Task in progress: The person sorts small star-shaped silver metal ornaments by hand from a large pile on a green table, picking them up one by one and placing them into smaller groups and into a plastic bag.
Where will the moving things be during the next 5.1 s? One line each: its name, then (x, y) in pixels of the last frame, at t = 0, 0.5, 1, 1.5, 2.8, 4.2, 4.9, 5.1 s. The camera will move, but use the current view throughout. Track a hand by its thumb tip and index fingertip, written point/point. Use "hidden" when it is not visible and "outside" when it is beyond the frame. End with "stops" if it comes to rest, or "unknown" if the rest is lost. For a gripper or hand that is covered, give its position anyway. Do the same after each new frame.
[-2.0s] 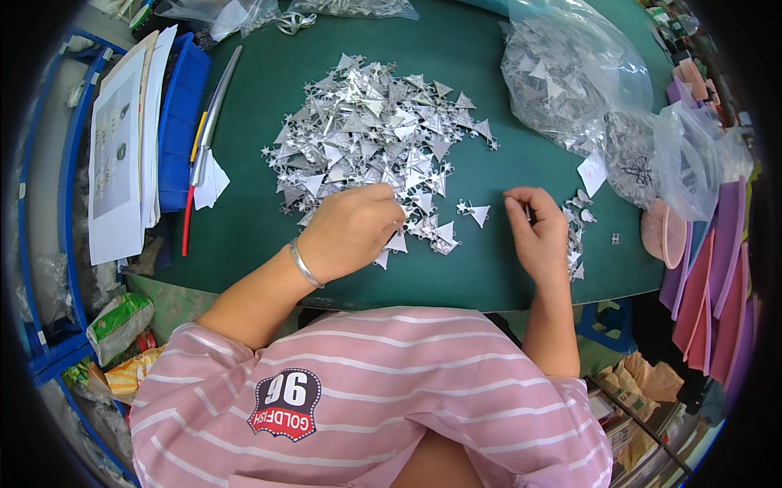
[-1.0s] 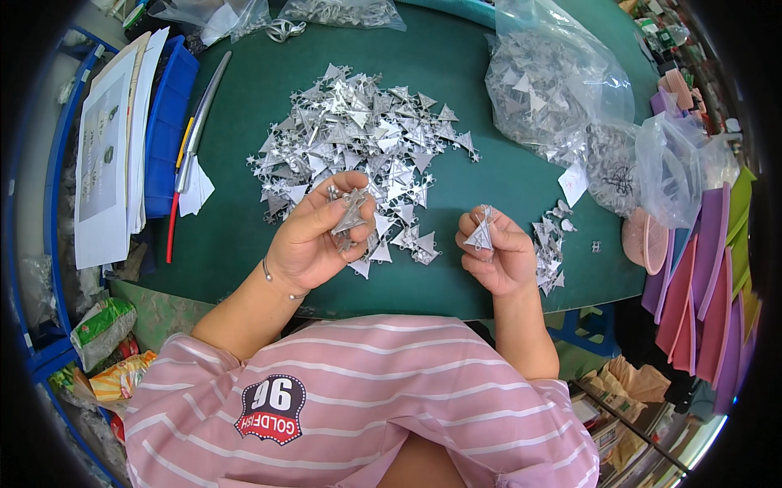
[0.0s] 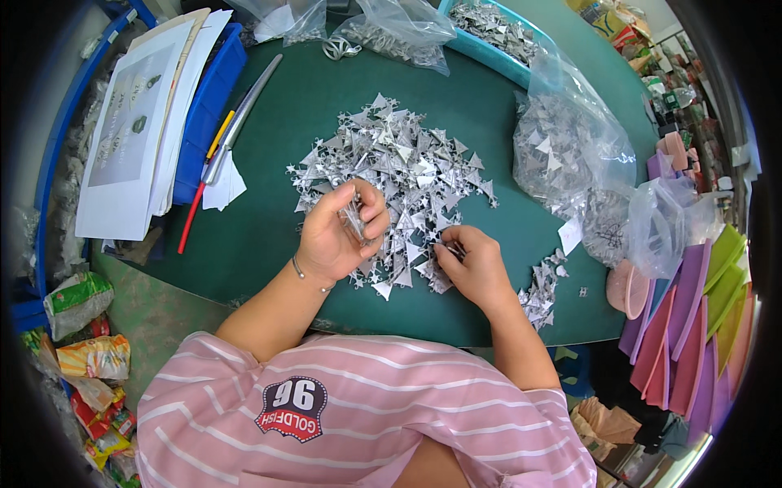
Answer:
bunch of silver triangle-and-star ornaments: (352, 220) (351, 222) (350, 223) (359, 222) (371, 233) hidden (453, 248) (444, 249)
silver triangle-and-star ornament: (445, 249) (488, 240) (512, 160) hidden hidden hidden hidden hidden
silver triangle-and-star ornament: hidden hidden hidden hidden (494, 236) (494, 236) (463, 242) (457, 240)
right hand: (437, 247)/(443, 239) (506, 228)/(485, 235) (515, 133)/(490, 139) (453, 250)/(435, 238) (516, 262)/(504, 261) (509, 256)/(513, 249) (543, 279)/(547, 277) (478, 283)/(481, 267)

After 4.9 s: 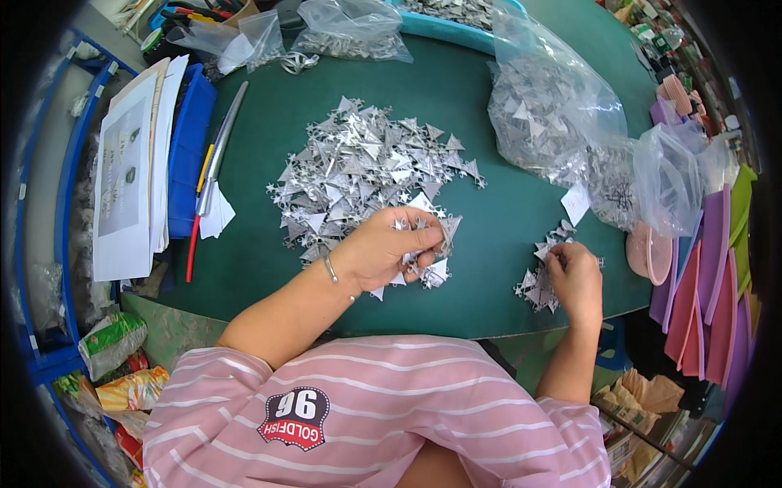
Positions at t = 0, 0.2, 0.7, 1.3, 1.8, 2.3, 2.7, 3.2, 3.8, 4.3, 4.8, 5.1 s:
bunch of silver triangle-and-star ornaments: (437, 237) (426, 240) (419, 243) (395, 247) (379, 246) (411, 250) (411, 251) (411, 253) (389, 253) hidden hidden hidden
silver triangle-and-star ornament: (448, 229) (439, 229) (430, 234) hidden hidden hidden hidden hidden hidden hidden hidden hidden
silver triangle-and-star ornament: hidden hidden hidden (467, 253) (476, 248) (475, 255) (471, 253) (472, 252) (460, 262) (453, 261) hidden hidden
silver triangle-and-star ornament: hidden hidden hidden (427, 259) (427, 259) (429, 260) (426, 257) (421, 252) (395, 254) hidden hidden hidden
left hand: (439, 231)/(436, 237) (428, 231)/(430, 242) (420, 237)/(424, 245) (395, 242)/(414, 241) (365, 241)/(388, 222) (426, 256)/(420, 248) (426, 256)/(425, 255) (410, 234)/(424, 236) (386, 226)/(406, 225) (416, 269)/(422, 263) (422, 269)/(420, 265) (423, 263)/(424, 260)
right hand: (551, 254)/(555, 252) (477, 269)/(477, 252) (471, 255)/(481, 251) (501, 243)/(505, 240) (474, 251)/(480, 251) (483, 253)/(485, 251) (476, 258)/(481, 259) (479, 254)/(482, 254) (479, 254)/(481, 249) (463, 263)/(466, 261) (537, 258)/(518, 255) (443, 287)/(446, 271)

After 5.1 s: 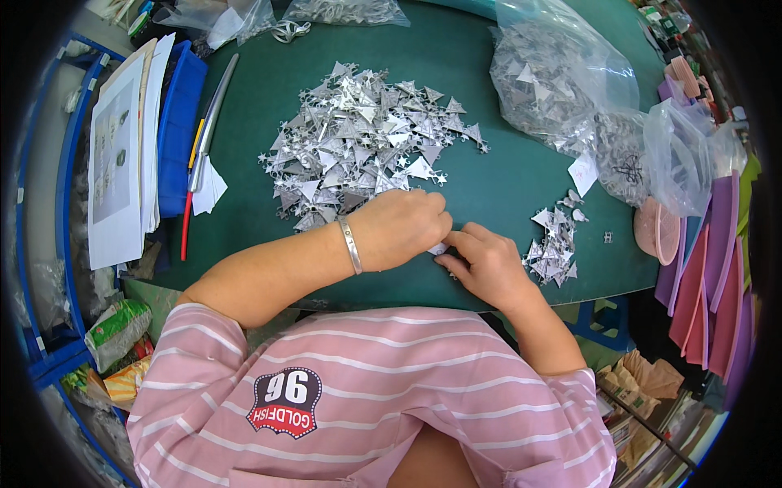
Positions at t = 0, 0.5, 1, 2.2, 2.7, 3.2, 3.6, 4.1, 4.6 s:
small bunch of silver ornaments: (526, 237) (524, 229) hidden (444, 239) (480, 230) (489, 238) (481, 243) (472, 248) (467, 257)
small silver diamond-shaped piece: (439, 248) (453, 231) (472, 229) (599, 225) stops
silver triangle-and-star ornament: hidden hidden (426, 235) (428, 237) (432, 235) (487, 235) hidden hidden hidden
left hand: (425, 233)/(426, 230) (437, 215)/(448, 209) outside unknown
right hand: (446, 259)/(449, 243) (496, 222)/(494, 214) (481, 232)/(487, 231) (443, 238)/(440, 230) (465, 227)/(464, 219) (481, 236)/(481, 233) (424, 244)/(410, 238) (457, 236)/(454, 229) (460, 250)/(455, 244)

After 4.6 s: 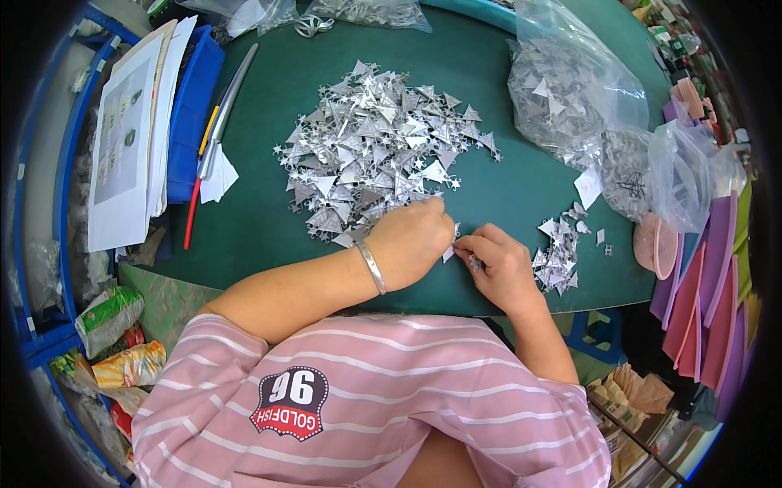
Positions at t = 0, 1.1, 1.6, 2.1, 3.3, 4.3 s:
small bunch of silver ornaments: (474, 261) (483, 256) (502, 247) (523, 249) (453, 199) hidden
left hand: (432, 236)/(431, 234) (428, 234)/(423, 234) (423, 233)/(422, 231) (431, 243)/(432, 239) (473, 200)/(474, 184) (364, 199)/(364, 181)
right hand: (468, 254)/(464, 247) (474, 249)/(472, 248) (505, 236)/(497, 234) (540, 217)/(527, 218) (477, 175)/(443, 173) (607, 45)/(608, 35)

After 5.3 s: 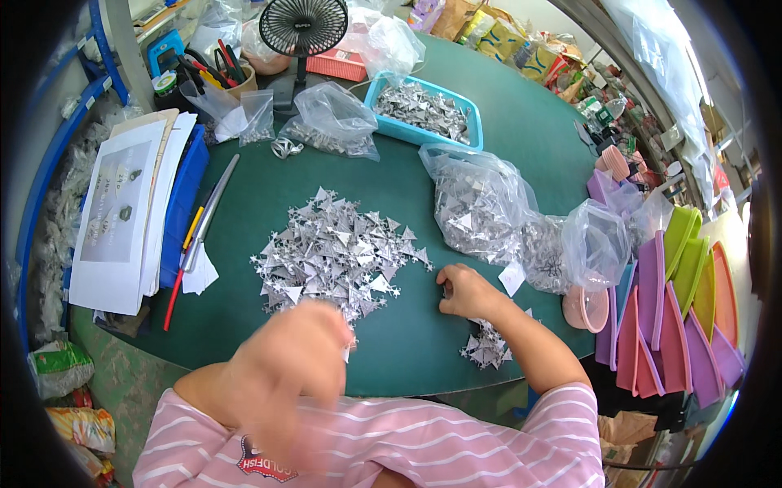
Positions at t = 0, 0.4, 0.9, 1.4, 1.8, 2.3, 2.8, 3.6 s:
large clear plastic bag of silver ornaments: (480, 205) (480, 205) (480, 210) (496, 207) (501, 207) (496, 208) (491, 215) (491, 215)
left hand: (332, 421)/(338, 407) outside outside outside outside (361, 477)/(348, 462) (342, 346)/(349, 323) (350, 307)/(354, 294)
right hand: (444, 299)/(441, 284) (454, 232)/(456, 224) (467, 177)/(472, 174) (521, 210)/(528, 223) (532, 174)/(520, 175) (540, 191)/(537, 173) (382, 343)/(371, 329) (394, 320)/(400, 312)

